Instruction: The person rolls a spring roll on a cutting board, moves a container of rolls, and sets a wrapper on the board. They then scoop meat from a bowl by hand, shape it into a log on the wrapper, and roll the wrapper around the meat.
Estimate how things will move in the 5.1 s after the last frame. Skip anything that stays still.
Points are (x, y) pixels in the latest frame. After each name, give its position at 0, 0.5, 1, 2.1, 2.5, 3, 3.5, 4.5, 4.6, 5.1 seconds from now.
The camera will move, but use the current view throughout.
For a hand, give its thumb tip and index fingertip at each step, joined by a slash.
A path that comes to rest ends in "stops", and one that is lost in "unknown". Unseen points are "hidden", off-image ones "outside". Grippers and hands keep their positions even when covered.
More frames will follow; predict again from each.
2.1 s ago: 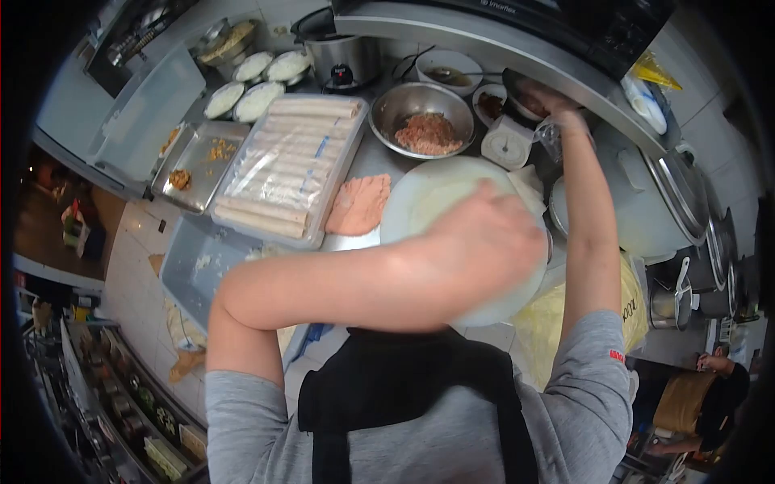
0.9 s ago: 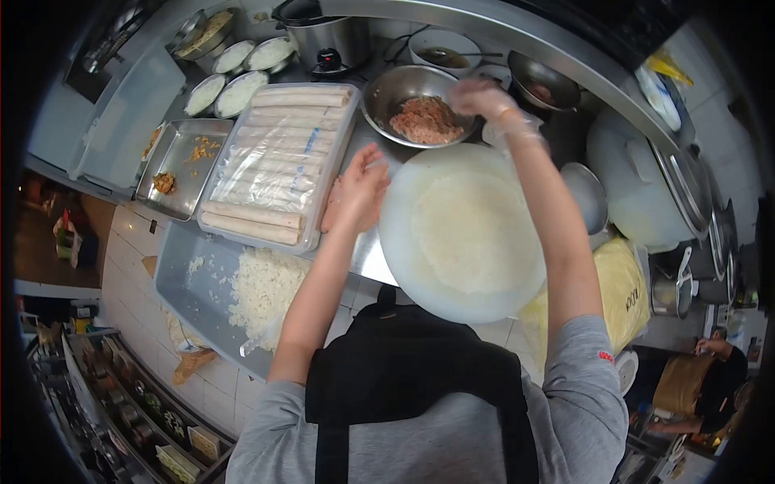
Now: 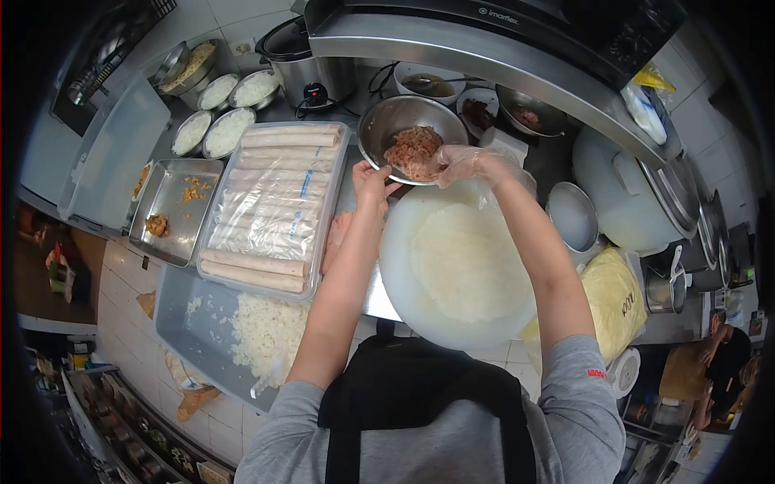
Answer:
small steel weighing bowl: (532, 113) (532, 113) (532, 113) (532, 113) (532, 113) (532, 113) (532, 116) (562, 229) (568, 241) (575, 156)
portion of minced meat filling: (526, 117) (526, 117) (526, 117) (526, 117) (526, 117) (527, 117) (528, 117) (539, 229) (539, 242) (576, 306)
left hand: (389, 167)/(374, 161) (387, 166)/(373, 161) (384, 198)/(366, 192) (491, 118)/(482, 102) (435, 179)/(422, 162) (405, 232)/(392, 212) (505, 106)/(493, 92) (517, 246)/(521, 227) (526, 252)/(530, 234) (537, 158)/(540, 149)
right hand: (441, 185)/(437, 176) (467, 126)/(465, 119) (549, 89)/(552, 81) (598, 407)/(599, 397) (592, 374)/(589, 359) (596, 351)/(591, 337) (587, 374)/(585, 360) (532, 240)/(541, 229) (533, 247)/(540, 239) (606, 308)/(600, 294)

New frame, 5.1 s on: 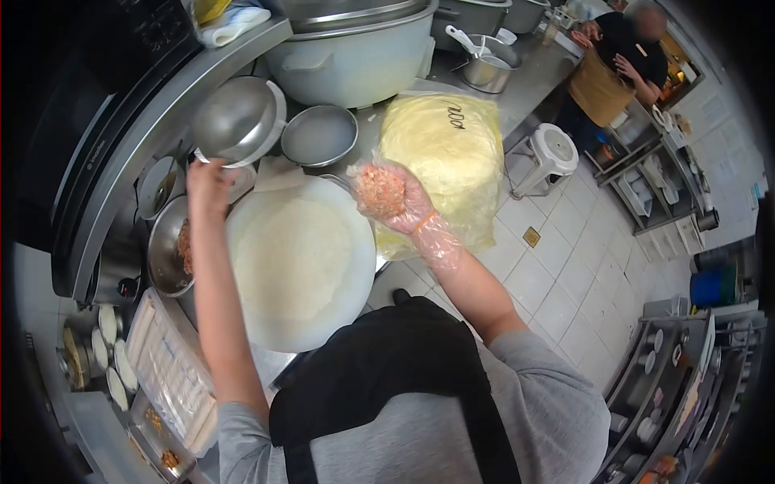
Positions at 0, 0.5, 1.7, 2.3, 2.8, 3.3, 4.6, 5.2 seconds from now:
small steel weighing bowl: (235, 121) (199, 127) (196, 134) stops
portion of minced meat filling: (380, 191) (374, 219) (289, 275) (289, 274) (283, 273) (283, 278) stops
left hand: (221, 161)/(218, 151) (185, 150)/(183, 145) (287, 320)/(277, 310) stops
right hand: (389, 166)/(368, 166) (372, 196)/(351, 200) (288, 286)/(271, 274) (286, 279)/(273, 261) (282, 283)/(266, 269) (278, 284)/(272, 273) (280, 294)/(265, 279) (288, 283)/(277, 272)

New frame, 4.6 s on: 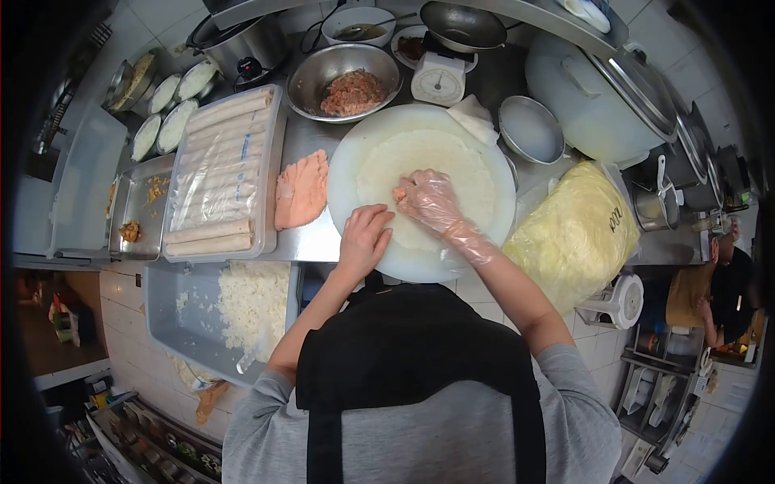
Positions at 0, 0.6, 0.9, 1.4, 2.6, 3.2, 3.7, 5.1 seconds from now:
portion of minced meat filling: (407, 196) (412, 197) (415, 197) (420, 198) (430, 200) (427, 198) (432, 200) (420, 197)
right hand: (402, 206)/(401, 182) (419, 205)/(419, 188) (425, 206)/(424, 186) (429, 216)/(431, 191) (446, 214)/(452, 191) (445, 204)/(444, 186) (450, 218)/(456, 189) (403, 209)/(398, 179)

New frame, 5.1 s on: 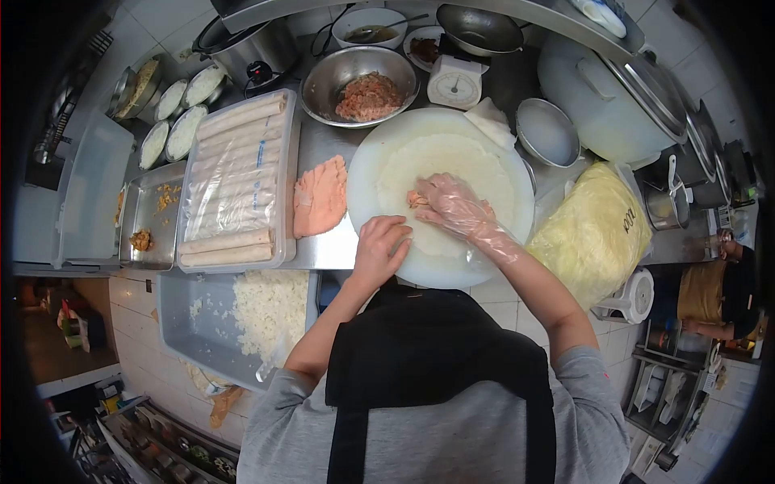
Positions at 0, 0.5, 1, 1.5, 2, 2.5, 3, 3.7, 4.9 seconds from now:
left hand: (408, 243)/(408, 233) (402, 241)/(404, 231) (401, 241)/(404, 232) (402, 241)/(404, 231) (420, 253)/(423, 242) (439, 259)/(442, 250) (433, 258)/(435, 249) (437, 252)/(440, 248) (475, 264)/(478, 255)
right hand: (425, 215)/(420, 185) (425, 228)/(408, 194) (435, 199)/(437, 188) (408, 208)/(410, 195) (461, 226)/(467, 193) (436, 210)/(439, 200) (404, 204)/(403, 191) (462, 216)/(465, 196) (478, 216)/(482, 195)

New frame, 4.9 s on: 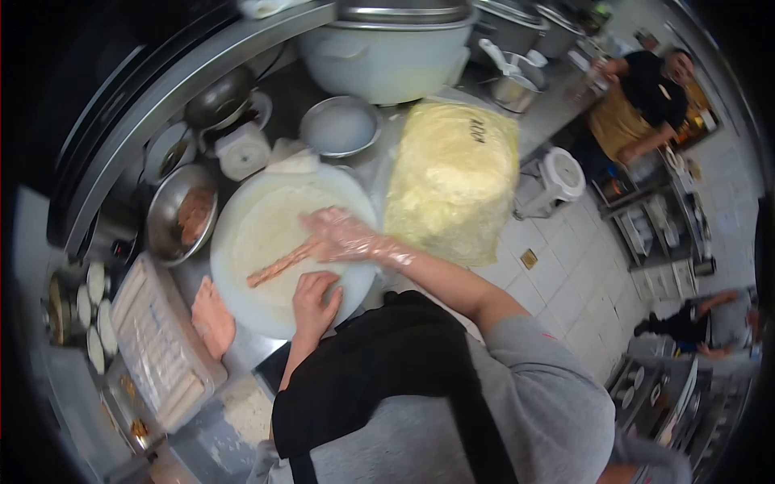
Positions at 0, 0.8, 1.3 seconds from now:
left hand: (340, 291)/(336, 282) (348, 282)/(343, 272) (365, 280)/(356, 260)
right hand: (317, 250)/(308, 230) (328, 236)/(316, 222) (342, 238)/(325, 216)

